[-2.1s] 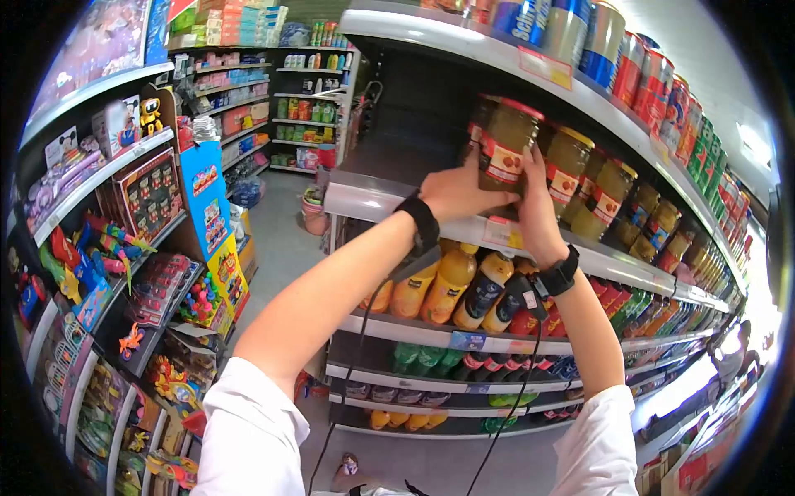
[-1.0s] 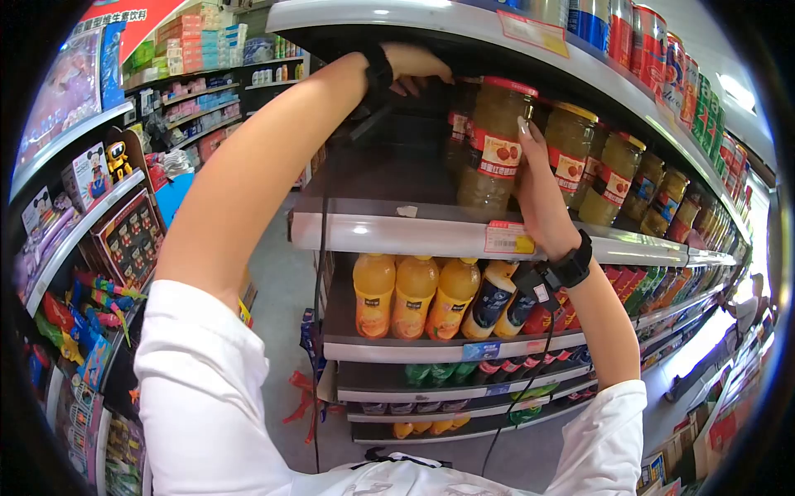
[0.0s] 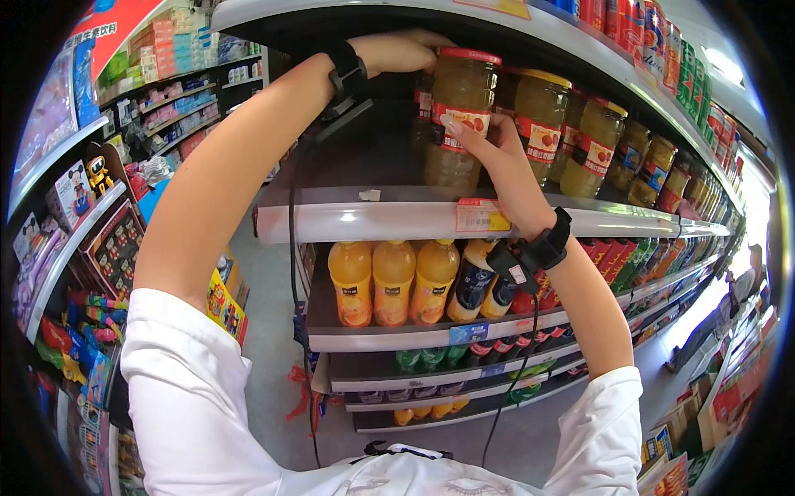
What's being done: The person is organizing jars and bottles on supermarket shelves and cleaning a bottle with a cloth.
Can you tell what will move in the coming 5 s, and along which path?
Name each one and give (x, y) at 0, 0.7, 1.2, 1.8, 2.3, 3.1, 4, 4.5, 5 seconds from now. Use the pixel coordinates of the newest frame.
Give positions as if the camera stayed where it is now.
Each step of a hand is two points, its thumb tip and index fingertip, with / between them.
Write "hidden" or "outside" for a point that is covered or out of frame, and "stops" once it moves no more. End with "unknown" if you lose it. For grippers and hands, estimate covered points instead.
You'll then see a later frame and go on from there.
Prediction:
red-lidded glass jar of honey date tea: (460, 122) (459, 121) (426, 118) (370, 115) stops
red-lidded glass jar of honey date tea: (424, 105) (454, 119) (454, 119) (454, 119) (447, 119) (420, 118) (402, 112) stops
left hand: (437, 72)/(462, 59) (461, 138)/(455, 117) (435, 146)/(428, 131) (378, 142)/(372, 127) (374, 142)/(364, 127) (373, 143)/(364, 134) (368, 140)/(373, 131) (367, 139)/(378, 130) (369, 140)/(379, 136)
right hand: (458, 128)/(472, 118) (456, 149)/(465, 125) (422, 154)/(447, 118) (373, 162)/(400, 128) (447, 110)/(475, 89) (402, 121)/(417, 110) (403, 150)/(391, 112) (407, 140)/(391, 109) (403, 144)/(386, 126)

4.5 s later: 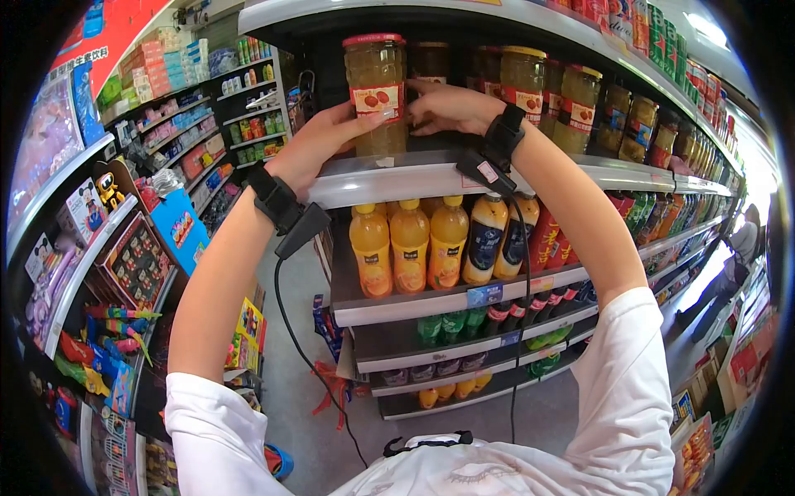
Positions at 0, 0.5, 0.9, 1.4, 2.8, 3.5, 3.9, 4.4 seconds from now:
yellow-lidded glass jar of honey date tea: (430, 72) (430, 72) (430, 72) (430, 72) (430, 72) (428, 86) (429, 88) (430, 94)
right hand: (411, 115)/(394, 93) (408, 118)/(392, 106) (406, 119)/(393, 105) (404, 115)/(387, 100) (423, 85)/(414, 83) (405, 59)/(411, 53) (409, 62)/(416, 53) (417, 66)/(429, 49)

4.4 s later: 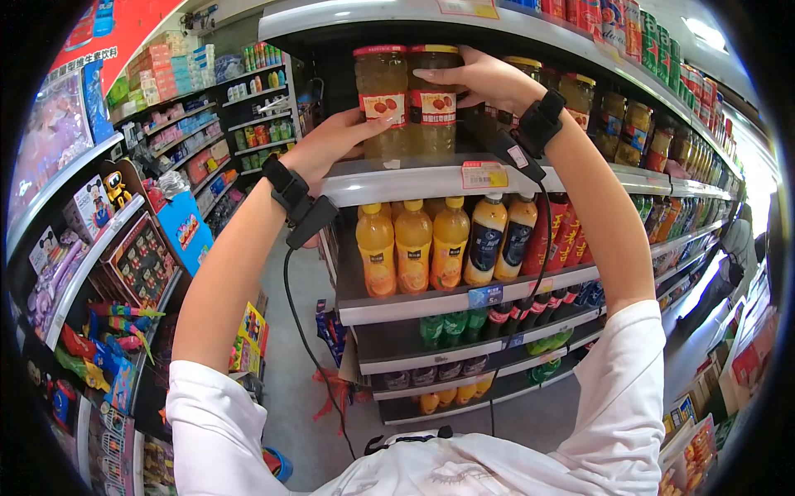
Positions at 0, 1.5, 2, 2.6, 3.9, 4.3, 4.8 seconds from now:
right hand: (422, 76)/(432, 59) (454, 79)/(451, 76) (448, 67)/(447, 61) (450, 65)/(449, 59) (436, 59)/(436, 51) (441, 66)/(434, 63) (447, 57)/(428, 60)

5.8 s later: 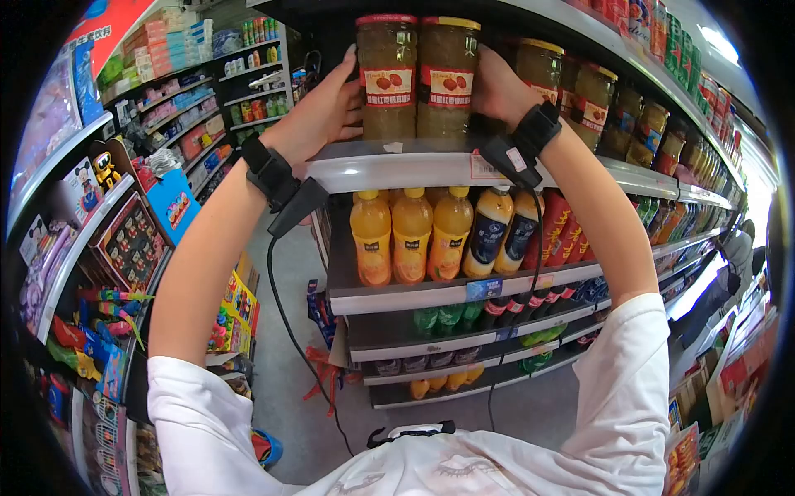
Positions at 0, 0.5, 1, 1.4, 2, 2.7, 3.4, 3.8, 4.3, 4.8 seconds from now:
yellow-lidded glass jar of honey date tea: (538, 77) (538, 77) (538, 77) (538, 77) (538, 77) (538, 77) (538, 77) (538, 77) (539, 97) (523, 93)
left hand: (360, 57)/(386, 82) (351, 32)/(388, 62) (350, 34)/(384, 60) (360, 34)/(394, 54) (358, 53)/(398, 63) stops
right hand: (466, 39)/(433, 46) (471, 53)/(437, 63) (467, 57)/(436, 64) (462, 59)/(431, 62) (464, 66)/(434, 65) (463, 69)/(435, 65) (465, 65)/(440, 63) (557, 73)/(559, 57) (535, 108)/(540, 95) unknown

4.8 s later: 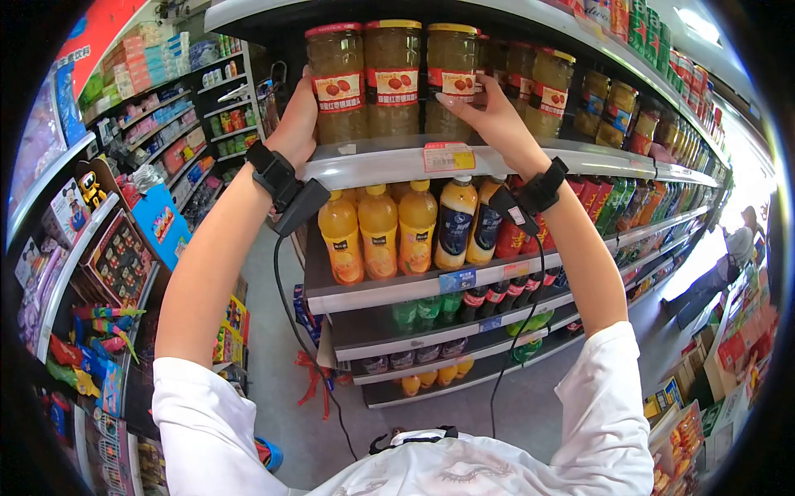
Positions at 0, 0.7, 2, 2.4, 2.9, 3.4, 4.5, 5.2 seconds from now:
yellow-lidded glass jar of honey date tea: (468, 83) (442, 80) stops
yellow-lidded glass jar of honey date tea: (548, 94) (548, 94) (548, 94) (548, 94) (553, 98) (552, 96) (517, 88) (491, 84)
left hand: (312, 67)/(345, 69) (312, 66)/(346, 70) (311, 68)/(345, 72) (313, 68)/(342, 74) (310, 73)/(334, 76) (338, 47)/(330, 50) (721, 388)/(727, 355) (697, 427)/(716, 383)

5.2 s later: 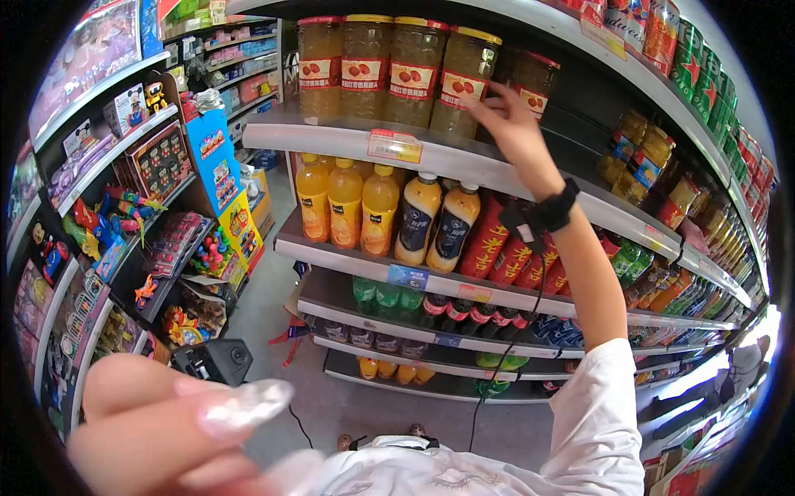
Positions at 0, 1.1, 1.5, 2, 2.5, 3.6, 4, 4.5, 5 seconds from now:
red-lidded glass jar of honey date tea: (530, 93) (510, 95) (498, 86) (494, 89) hidden hidden hidden hidden hidden
yellow-lidded glass jar of honey date tea: (517, 80) (517, 80) (517, 80) (517, 80) (517, 80) (517, 80) (516, 92) (515, 94) (522, 106)
left hand: (215, 488)/(205, 453) (482, 175)/(497, 140) unknown
right hand: (471, 103)/(489, 85) (505, 95)/(508, 88) (495, 97)/(487, 84) (493, 97)/(482, 79) (483, 96)/(474, 87) (487, 78)/(469, 80) (532, 62)/(538, 60) (513, 67)/(523, 51) (532, 81)/(537, 54)

